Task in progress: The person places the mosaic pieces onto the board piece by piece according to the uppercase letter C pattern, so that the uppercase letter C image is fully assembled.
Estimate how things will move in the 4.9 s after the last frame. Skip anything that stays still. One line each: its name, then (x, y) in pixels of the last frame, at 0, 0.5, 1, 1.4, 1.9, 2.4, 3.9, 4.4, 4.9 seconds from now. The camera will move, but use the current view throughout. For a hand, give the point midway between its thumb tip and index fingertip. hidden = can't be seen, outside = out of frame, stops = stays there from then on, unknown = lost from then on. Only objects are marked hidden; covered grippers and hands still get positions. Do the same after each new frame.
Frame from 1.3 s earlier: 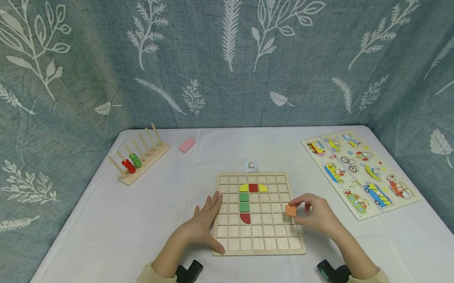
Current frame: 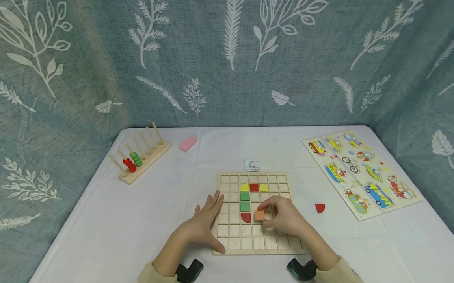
right hand: (251, 214) (249, 216) (248, 217) (248, 216) (253, 214) (266, 210) (304, 209) stops

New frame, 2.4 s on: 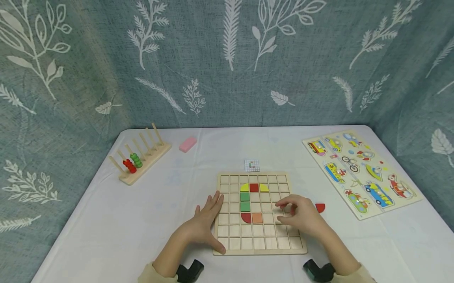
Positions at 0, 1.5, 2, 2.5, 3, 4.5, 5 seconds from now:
red quarter-circle mosaic tile: (321, 208) (321, 208) (322, 210) (322, 210) (323, 210) (314, 209) (299, 211)
right hand: (266, 210) (304, 209) (306, 209) (306, 209) (307, 210) (299, 208) (283, 211)

